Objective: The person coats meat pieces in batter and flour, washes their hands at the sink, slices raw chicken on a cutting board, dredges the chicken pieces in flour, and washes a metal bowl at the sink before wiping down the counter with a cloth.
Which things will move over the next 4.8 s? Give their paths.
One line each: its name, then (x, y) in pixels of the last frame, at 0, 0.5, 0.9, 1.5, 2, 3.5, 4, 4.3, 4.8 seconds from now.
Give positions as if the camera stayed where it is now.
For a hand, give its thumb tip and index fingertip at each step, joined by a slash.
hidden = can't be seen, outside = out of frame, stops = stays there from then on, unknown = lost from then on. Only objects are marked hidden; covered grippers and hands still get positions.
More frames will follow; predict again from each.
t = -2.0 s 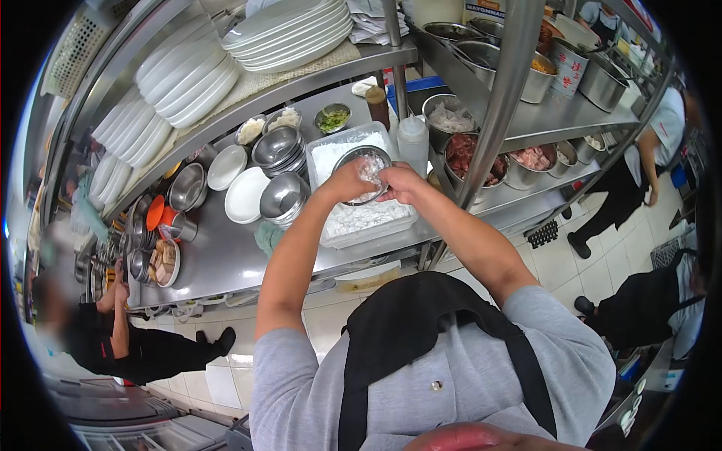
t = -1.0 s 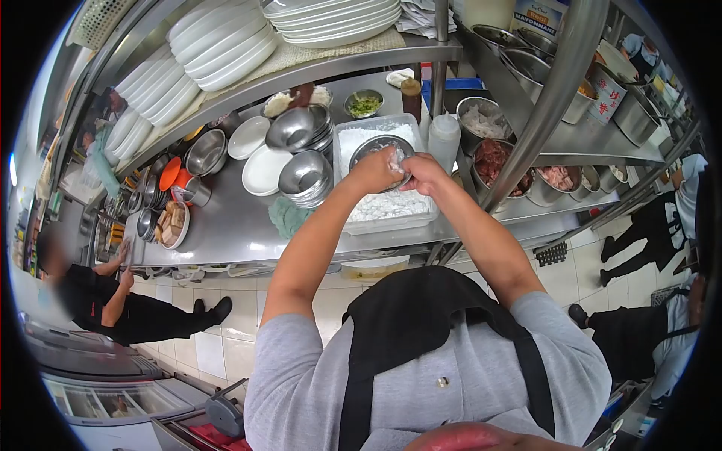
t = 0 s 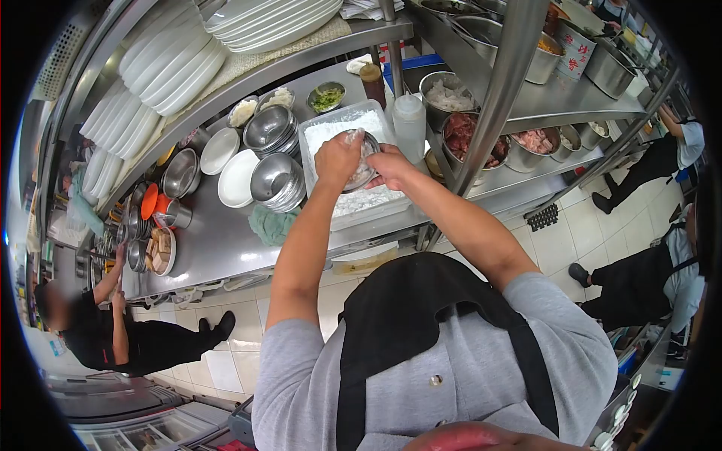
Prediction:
small steel mixing bowl: (354, 159) (362, 156) (366, 149) (361, 152) (356, 147) (362, 148) (361, 148) (356, 152) (356, 153)
battered meat pieces: (359, 165) (368, 156) (367, 149) (367, 154) (364, 145) (367, 152) (360, 146) stops
left hand: (363, 137)/(352, 145) (373, 167)/(369, 148) (367, 140)/(353, 133) (367, 145)/(351, 142) (369, 150)/(365, 136) (372, 163)/(368, 148) (367, 152)/(351, 139) (371, 163)/(364, 144) (370, 166)/(362, 148)
right hand: (365, 160)/(362, 154) (373, 155)/(375, 147) (376, 149)/(376, 143) (369, 155)/(369, 146) (370, 145)/(369, 139) (371, 151)/(374, 143) (369, 149)/(371, 140) stops

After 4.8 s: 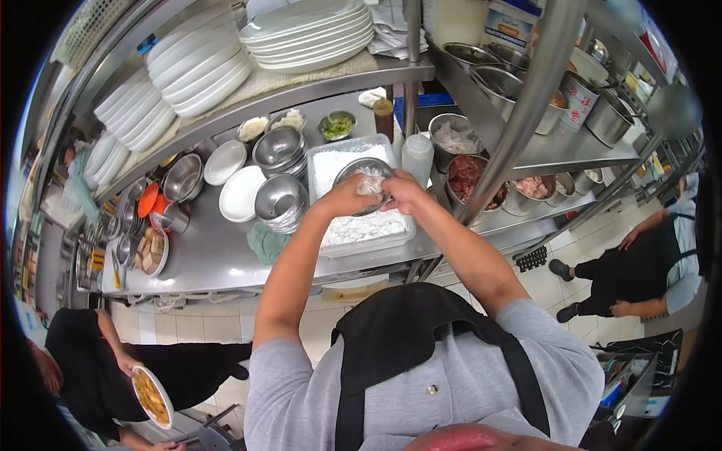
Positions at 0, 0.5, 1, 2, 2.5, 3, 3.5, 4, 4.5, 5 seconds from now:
small steel mixing bowl: (364, 185) (363, 191) (364, 186) (359, 190) (359, 190) (366, 187) (364, 189) (363, 205) (461, 290) (579, 316)
battered meat pieces: (369, 184) (368, 191) (369, 186) (364, 190) (365, 193) (366, 179) (368, 193) (362, 211) (468, 297) (576, 320)
left hand: (378, 199)/(371, 181) (378, 186)/(369, 187) (371, 196)/(370, 170) (368, 180)/(366, 175) (363, 209)/(363, 180) (368, 185)/(355, 166) (362, 196)/(366, 177) (376, 186)/(360, 193) (476, 297)/(480, 282) (576, 311)/(585, 308)
right hand: (378, 184)/(376, 175) (374, 190)/(371, 174) (380, 182)/(376, 172) (371, 188)/(367, 176) (376, 189)/(368, 175) (376, 184)/(374, 173) (376, 187)/(378, 175) (373, 208)/(378, 191) (475, 305)/(482, 285) (582, 328)/(588, 316)

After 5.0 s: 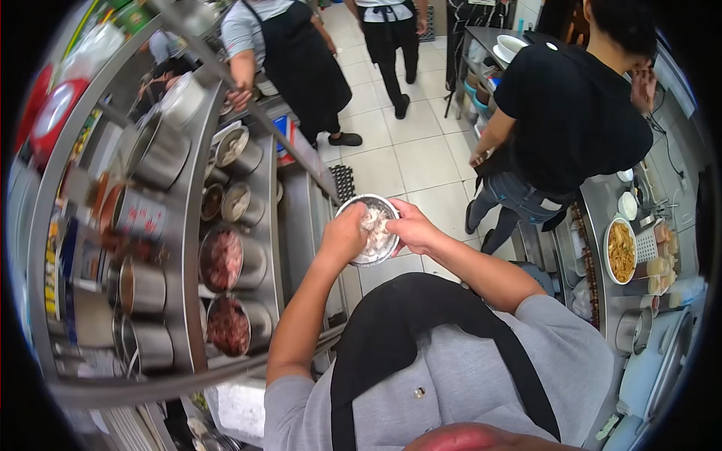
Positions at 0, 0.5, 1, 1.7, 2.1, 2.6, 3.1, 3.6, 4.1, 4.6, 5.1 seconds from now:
small steel mixing bowl: (369, 229) (392, 111) (384, 42) (382, 4) outside outside outside (261, 11) (244, 36) stops
battered meat pieces: (375, 229) (397, 136) (396, 69) (389, 25) (374, 4) (325, 9) (298, 19) (272, 28) (244, 40) stops
left hand: (363, 229)/(361, 214) (385, 113)/(389, 101) (394, 48)/(393, 39) (387, 4)/(386, 5) outside outside outside (263, 3)/(259, 4) (262, 9)/(258, 10) stops
right hand: (384, 226)/(374, 206) (406, 110)/(404, 102) (396, 41)/(394, 37) (390, 2)/(387, 1) outside outside outside (262, 9)/(259, 12) (239, 32)/(238, 34) (239, 26)/(239, 27) (274, 12)/(274, 12)

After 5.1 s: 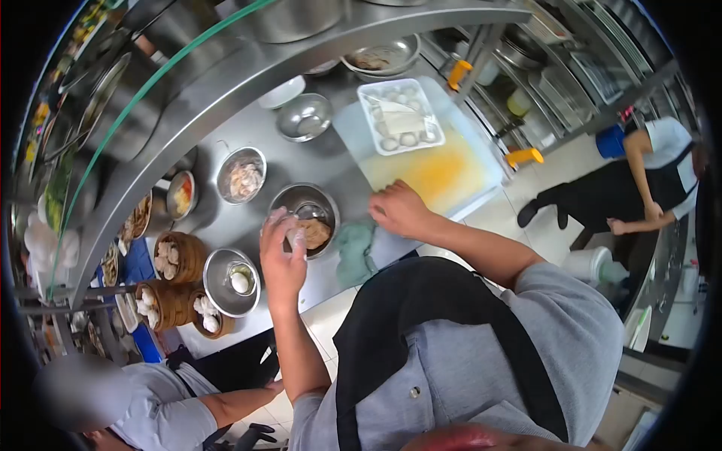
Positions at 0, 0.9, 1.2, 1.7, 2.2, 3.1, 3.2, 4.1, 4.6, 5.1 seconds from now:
raw chicken piece: (311, 233) (308, 231) (343, 178) (416, 167) (405, 178) (401, 177) (400, 169) stops
yellow-handled knife: (520, 158) (522, 154) (518, 159) (538, 208) (456, 224) (478, 240) (498, 244) (564, 172) (515, 156) (526, 150)
left hand: (300, 235)/(294, 219) (289, 226)/(284, 226) (340, 162)/(332, 156) (410, 192)/(404, 188) (395, 214)/(390, 210) (386, 208)/(379, 205) (386, 210)/(383, 203) (390, 201)/(380, 187) (400, 203)/(392, 188) (371, 315)/(363, 310)
right hand: (375, 207)/(378, 203) (503, 160)/(502, 156) (517, 161)/(516, 156) (548, 236)/(543, 213) (488, 240)/(468, 219) (514, 264)/(495, 245) (533, 271)/(517, 249) (585, 181)/(565, 167) (520, 157)/(521, 149) (447, 184)/(444, 176)

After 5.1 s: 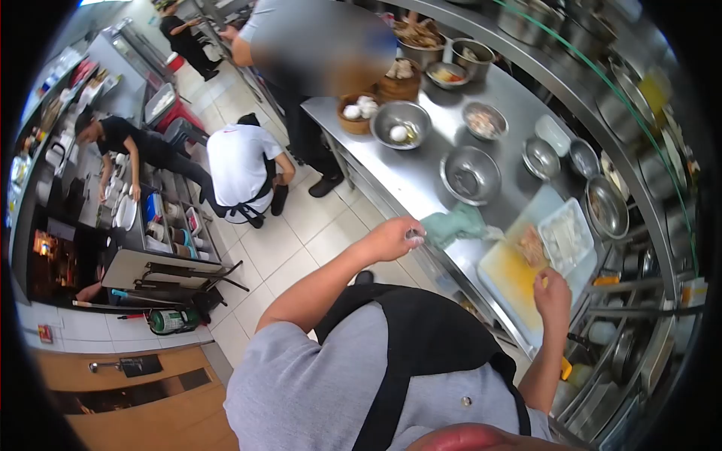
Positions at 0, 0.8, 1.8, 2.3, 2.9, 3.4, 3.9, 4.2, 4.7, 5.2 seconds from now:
round white flour tub: hidden hidden (228, 3) (230, 2) outside (214, 22) (289, 120) (407, 204) (517, 258) (482, 232)
green cloth: (453, 225) (453, 225) (453, 225) (453, 225) (453, 225) (453, 225) (453, 225) (453, 225) (466, 224) (430, 189)
left hand: (420, 242)/(421, 235) (235, 265)/(234, 266) (208, 178)/(206, 182) (190, 195)/(188, 199) (104, 206)/(103, 210) (83, 203)/(78, 206) (209, 240)/(208, 239) (278, 242)/(283, 245) (449, 239)/(455, 223) (413, 179)/(421, 167)
right hand: (541, 278)/(545, 275) (186, 81)/(191, 86) (226, 1)/outside outside outside (204, 26)/(209, 24) (295, 152)/(291, 143) (411, 246)/(410, 234) (510, 300)/(517, 289) (477, 267)/(483, 257)

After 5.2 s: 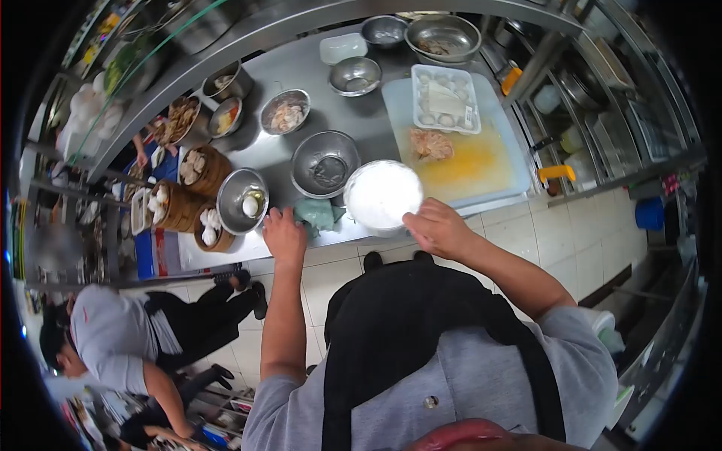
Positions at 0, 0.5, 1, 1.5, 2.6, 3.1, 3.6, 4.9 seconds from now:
raw chicken piece: (430, 144) (430, 144) (439, 144) (445, 150) (459, 153) (467, 159) (464, 160) (472, 162)
round white flour tub: (384, 196) (369, 176) stops
left hand: (296, 226)/(289, 212) (324, 187)/(321, 175) (426, 149)/(433, 134) (437, 156)/(438, 140) (456, 162)/(455, 146) (460, 171)/(465, 159) (460, 166)/(461, 153) (465, 166)/(464, 153)
right hand: (413, 226)/(407, 217) (420, 194)/(419, 173) (445, 159)/(452, 149) (450, 163)/(456, 164) (463, 163)/(461, 169) (468, 170)/(469, 175) (472, 168)/(469, 172) (462, 168)/(470, 166)

